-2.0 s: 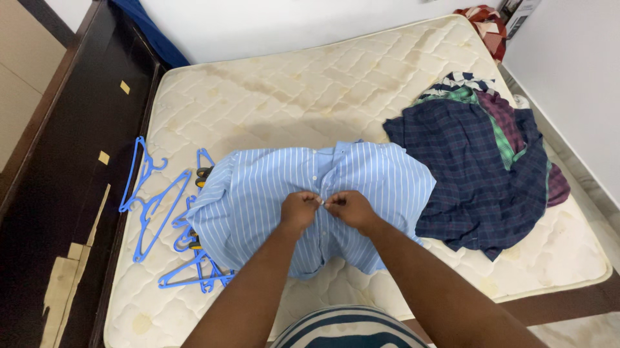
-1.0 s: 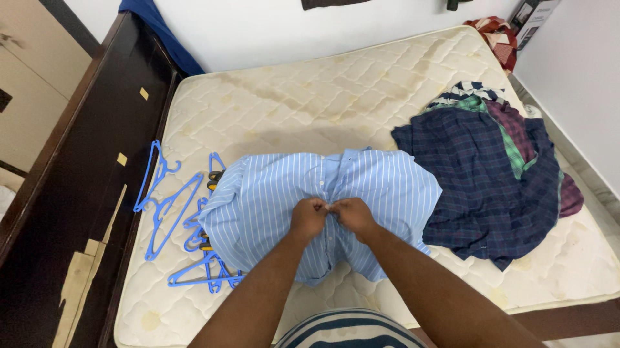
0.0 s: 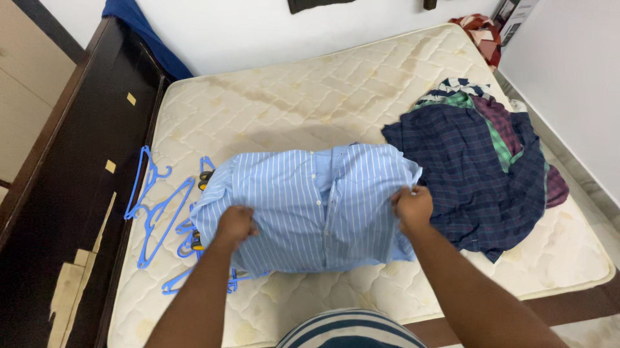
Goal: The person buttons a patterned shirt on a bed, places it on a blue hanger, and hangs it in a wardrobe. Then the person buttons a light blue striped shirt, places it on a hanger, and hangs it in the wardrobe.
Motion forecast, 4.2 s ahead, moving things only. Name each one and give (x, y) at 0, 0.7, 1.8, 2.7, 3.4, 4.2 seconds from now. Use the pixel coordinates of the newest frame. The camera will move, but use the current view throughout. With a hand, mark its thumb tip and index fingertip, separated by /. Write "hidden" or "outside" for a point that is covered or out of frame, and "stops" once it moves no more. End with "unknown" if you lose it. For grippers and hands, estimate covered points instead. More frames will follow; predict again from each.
left hand: (250, 205)/(249, 216) (317, 191)/(312, 193) (323, 196)/(323, 201) (342, 212)/(334, 210) (334, 202)/(336, 205) (338, 215)/(335, 212)
right hand: (402, 186)/(403, 187) (342, 207)/(357, 171) (327, 196)/(330, 199) (346, 168)/(344, 176) (339, 201)/(340, 207) (347, 196)/(348, 204)

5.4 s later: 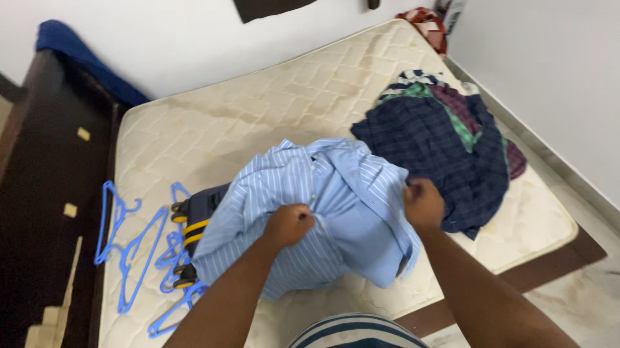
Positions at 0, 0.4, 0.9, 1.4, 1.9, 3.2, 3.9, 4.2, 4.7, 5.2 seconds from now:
light blue striped shirt: (315, 215) (307, 228) (317, 235) (317, 236) (331, 246) (307, 241) (302, 245) (305, 239) (308, 230) (308, 230)
left hand: (313, 219)/(309, 218) (304, 277)/(296, 275) (289, 201)/(238, 203) (227, 187)/(232, 189) (250, 233)/(253, 226) (252, 217)/(233, 194) (245, 239)/(227, 212) (245, 250)/(225, 224) (241, 292)/(213, 269) (184, 333)/(152, 315)
right hand: (405, 191)/(414, 185) (337, 177)/(348, 150) (330, 177)/(328, 174) (383, 189)/(382, 181) (406, 189)/(394, 189) (333, 191)/(348, 163) (341, 219)/(359, 191) (341, 232)/(356, 202) (324, 275)/(326, 238) (287, 287)/(287, 248)

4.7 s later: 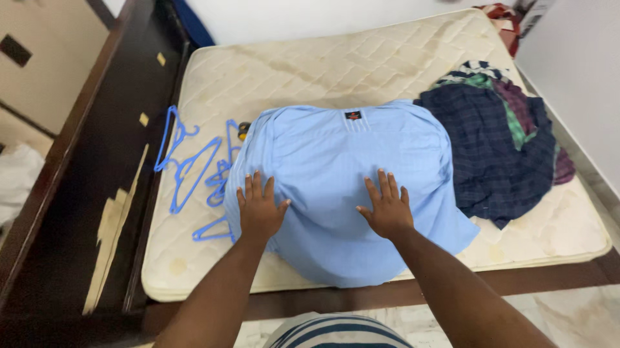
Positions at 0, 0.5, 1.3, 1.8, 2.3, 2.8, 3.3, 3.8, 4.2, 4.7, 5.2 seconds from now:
blue plastic hanger: (232, 137) (232, 137) (232, 137) (232, 137) (232, 137) (232, 137) (232, 137) (235, 144) (213, 143) (170, 146) (238, 162)
left hand: (288, 202)/(270, 178) (239, 220)/(218, 199) (119, 231)/(103, 207) (119, 215)/(104, 193) (134, 199)/(123, 179) (154, 179)/(144, 162) (137, 148)/(160, 159) (145, 159)/(167, 169) (138, 154)/(161, 164) (83, 127)/(114, 135) (171, 139)/(181, 143)
right hand: (359, 208)/(369, 177) (327, 208)/(333, 178) (201, 219)/(211, 189) (190, 197)/(197, 167) (180, 174)/(194, 155) (196, 164)/(217, 165) (222, 176)/(234, 175) (233, 174)/(237, 174) (220, 171)/(224, 170) (196, 167)/(198, 168) (276, 189)/(270, 190)

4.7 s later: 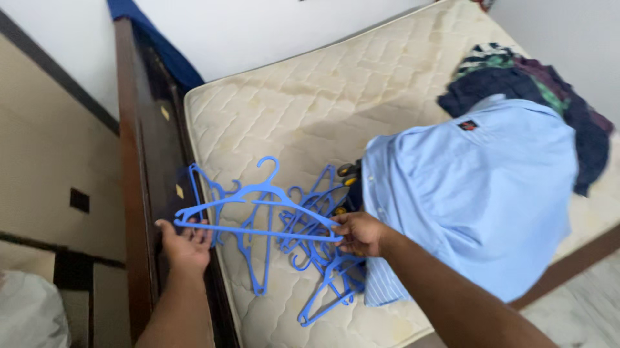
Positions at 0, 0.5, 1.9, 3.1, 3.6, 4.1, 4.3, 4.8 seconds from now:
light blue striped shirt: (470, 198) (470, 198) (470, 198) (437, 207) (468, 200) (447, 204) (452, 201) (461, 197)
blue plastic hanger: (260, 210) (366, 208) (605, 253) (462, 156) (459, 145) (457, 140) stops
left hand: (157, 221)/(183, 218) (271, 202)/(281, 203) (525, 220)/(508, 232) (360, 173)/(351, 179) (504, 164)/(494, 162) (449, 177)/(447, 169) (444, 178)/(445, 168) (440, 167)/(442, 158)
right hand: (332, 227)/(326, 226) (460, 225)/(444, 227) outside (511, 169)/(508, 134) (497, 158)/(491, 128) (519, 123)/(512, 130) (528, 122)/(524, 124) (562, 129)/(568, 118)

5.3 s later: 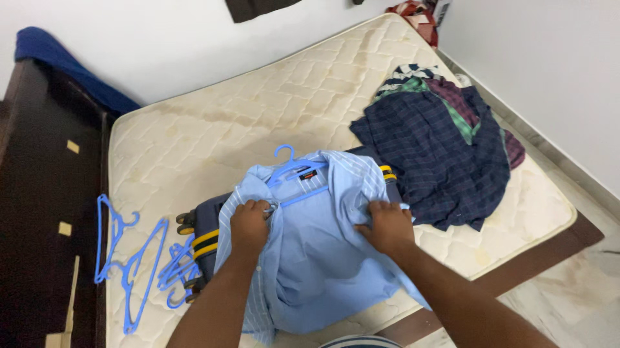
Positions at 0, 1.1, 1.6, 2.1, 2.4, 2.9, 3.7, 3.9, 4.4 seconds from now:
light blue striped shirt: (312, 237) (302, 246) (316, 239) (320, 239) (321, 235) (308, 239) (312, 244) (316, 245) (316, 250)
left hand: (264, 213)/(267, 206) (254, 211)/(250, 211) (243, 200)/(239, 208) (259, 162)/(256, 162) (291, 201)/(283, 194) (228, 223)/(217, 223) (286, 242)/(275, 236) (323, 240)/(315, 238) (262, 226)/(239, 220)
right hand: (357, 228)/(371, 208) (322, 189)/(319, 178) (332, 185)/(332, 178) (330, 183)/(330, 179) (328, 180)/(329, 175) (340, 190)/(337, 180) (339, 189)/(342, 186) (343, 199)/(340, 190) (323, 232)/(333, 228)

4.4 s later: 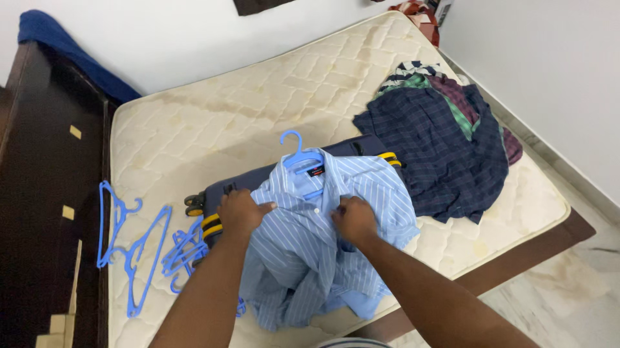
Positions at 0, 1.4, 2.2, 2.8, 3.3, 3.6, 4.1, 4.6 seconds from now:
light blue striped shirt: (325, 232) (309, 220) (325, 212) (326, 214) (322, 213) stops
left hand: (271, 208)/(249, 203) (303, 192)/(296, 184) (318, 190)/(313, 189) (326, 205)/(309, 178) (317, 197)/(310, 188) (318, 192)/(309, 185) stops
right hand: (331, 214)/(340, 211) (323, 183)/(327, 184) (329, 174)/(332, 151) (326, 187)/(320, 160) (328, 191)/(331, 189) (326, 183)/(327, 185) (326, 186)/(325, 192) (323, 185)/(323, 193)

